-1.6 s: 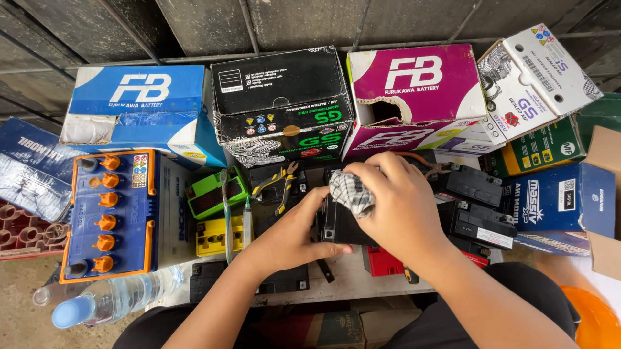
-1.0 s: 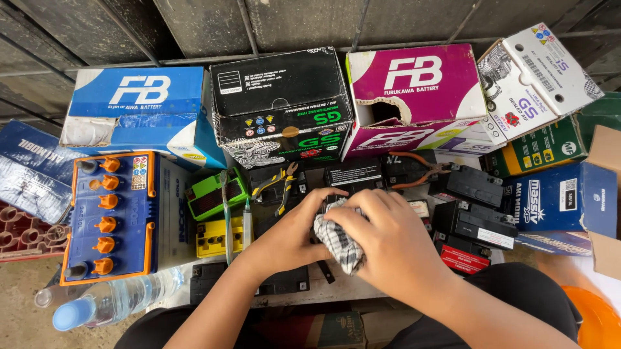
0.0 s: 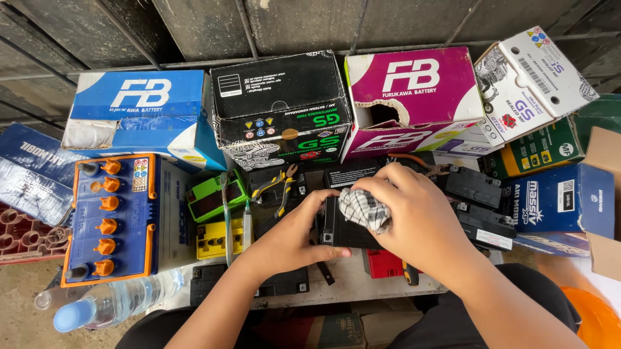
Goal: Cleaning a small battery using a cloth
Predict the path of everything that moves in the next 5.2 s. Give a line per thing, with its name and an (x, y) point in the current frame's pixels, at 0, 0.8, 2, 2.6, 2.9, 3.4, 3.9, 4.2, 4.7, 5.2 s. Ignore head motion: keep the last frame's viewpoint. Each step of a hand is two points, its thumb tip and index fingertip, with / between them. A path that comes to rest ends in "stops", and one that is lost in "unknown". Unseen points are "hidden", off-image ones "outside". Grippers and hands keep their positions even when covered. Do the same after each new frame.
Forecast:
black-and-white checkered cloth: (365, 209) (354, 224) (378, 215) (378, 215) (378, 215) (378, 215) (378, 214) (378, 214) (376, 217) (384, 238)
right hand: (375, 220)/(359, 188) (352, 235)/(347, 203) (379, 233)/(363, 201) (380, 232)/(363, 201) (380, 230)/(363, 201) (378, 230)/(363, 201) (378, 230)/(363, 201) (378, 231)/(363, 200) (377, 232)/(363, 201) (386, 251)/(371, 221)

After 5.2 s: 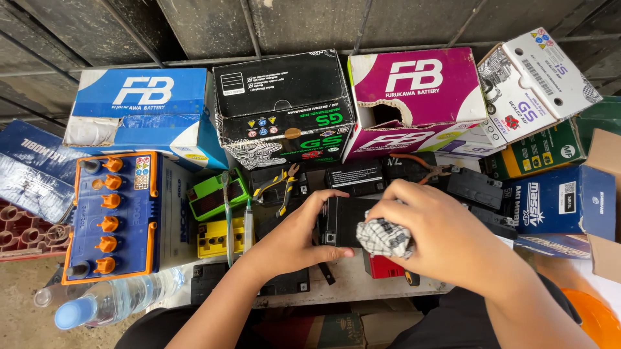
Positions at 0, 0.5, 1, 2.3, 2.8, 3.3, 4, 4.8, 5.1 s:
small black battery: (363, 223) (363, 222) (367, 222) (349, 205) (354, 206) (352, 216) (360, 221) (341, 221) (345, 224)
black-and-white checkered cloth: (384, 238) (363, 239) (387, 225) (395, 190) (397, 193) (389, 200) (371, 215) (342, 232) (350, 233)
left hand: (350, 255)/(346, 197) (343, 255)/(345, 197) (361, 258)/(346, 185) (348, 237)/(315, 184) (356, 242)/(322, 191) (357, 249)/(319, 199) (361, 249)/(335, 200) (335, 253)/(322, 200) (346, 255)/(325, 205)
right hand: (385, 251)/(371, 220) (355, 254)/(351, 224) (384, 240)/(371, 214) (380, 201)/(369, 174) (375, 205)/(369, 182) (367, 212)/(361, 186) (362, 224)/(354, 194) (334, 238)/(328, 209) (336, 243)/(334, 213)

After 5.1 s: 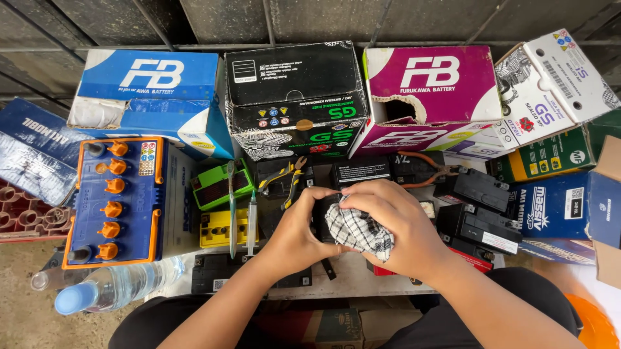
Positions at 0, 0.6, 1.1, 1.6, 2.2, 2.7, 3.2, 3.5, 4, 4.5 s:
small black battery: (352, 219) (364, 225) stops
black-and-white checkered cloth: (358, 229) (343, 239) (361, 231) (350, 250) (367, 232) (347, 239) (363, 229) (363, 251) (345, 229) (362, 218)
left hand: (350, 250)/(331, 200) (356, 255)/(341, 206) (361, 254)/(347, 201) (351, 247)/(344, 201) (361, 255)/(347, 202) (350, 247)/(344, 206) (362, 255)/(348, 203) (354, 248)/(347, 204) (352, 248)/(343, 209) (362, 254)/(347, 204)
right hand: (343, 238)/(343, 208) (337, 246)/(336, 220) (358, 243)/(351, 215) (345, 262)/(337, 238) (367, 246)/(362, 216) (362, 246)/(343, 223) (372, 239)/(359, 212) (370, 258)/(355, 234) (350, 237)/(341, 212) (374, 225)/(360, 198)

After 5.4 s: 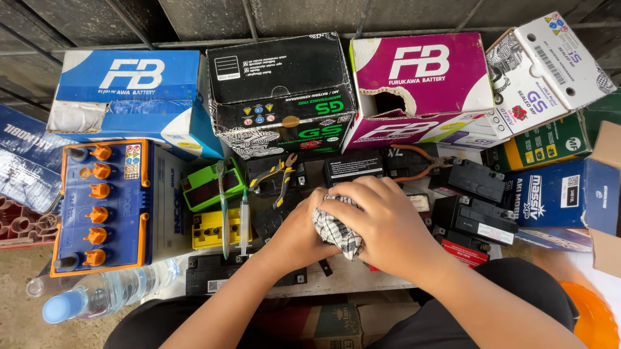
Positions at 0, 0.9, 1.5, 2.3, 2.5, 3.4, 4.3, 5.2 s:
black-and-white checkered cloth: (337, 228) (359, 211) (376, 201) (381, 201) (397, 202) (345, 256) (362, 251) (324, 226)
left hand: (351, 250)/(334, 202) (356, 250)/(336, 201) (357, 251)/(340, 200) (357, 251)/(341, 200) (357, 251)/(340, 200) (345, 239)/(340, 199) (341, 248)/(339, 199) (345, 240)/(340, 201)
right hand: (349, 231)/(323, 204) (377, 222)/(350, 194) (383, 213)/(362, 189) (392, 214)/(367, 190) (408, 215)/(386, 193) (363, 254)/(339, 238) (368, 260)/(353, 234) (338, 229)/(324, 207)

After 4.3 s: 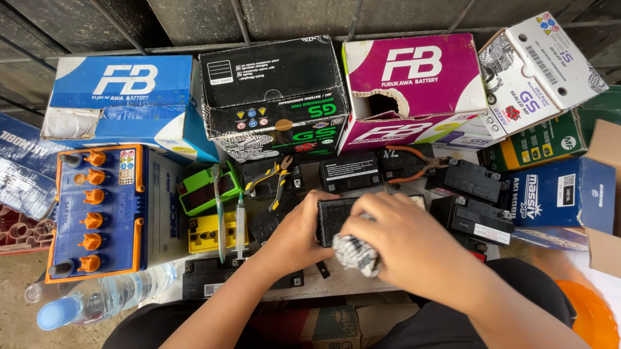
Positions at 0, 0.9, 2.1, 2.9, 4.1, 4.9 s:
black-and-white checkered cloth: (356, 253) (318, 229) (329, 248) (333, 222) (358, 252) (345, 251)
right hand: (363, 262)/(347, 237) (332, 232)/(317, 210) (330, 252)/(325, 231) (335, 220)/(329, 201) (363, 260)/(356, 244) (360, 258)/(344, 239)

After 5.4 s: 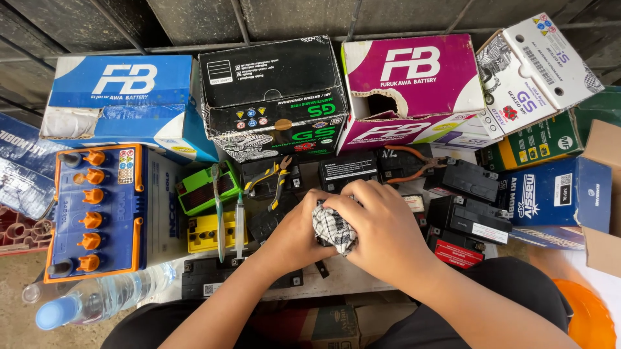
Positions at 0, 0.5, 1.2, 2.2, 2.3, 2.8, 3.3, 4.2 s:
black-and-white checkered cloth: (334, 227) (366, 247) (335, 245) (335, 236) (337, 244) (375, 239) (348, 215) (331, 229)
left hand: (338, 248)/(333, 204) (345, 250)/(334, 201) (340, 242)/(333, 201) (344, 251)/(330, 205) (341, 244)/(334, 201) (352, 254)/(335, 202) (351, 252)/(331, 204) (343, 250)/(329, 203)
right hand: (344, 229)/(331, 204) (372, 259)/(365, 241) (347, 249)/(330, 228) (340, 239)/(326, 216) (336, 250)/(330, 227) (379, 252)/(367, 232) (358, 225)/(345, 195) (329, 238)/(327, 211)

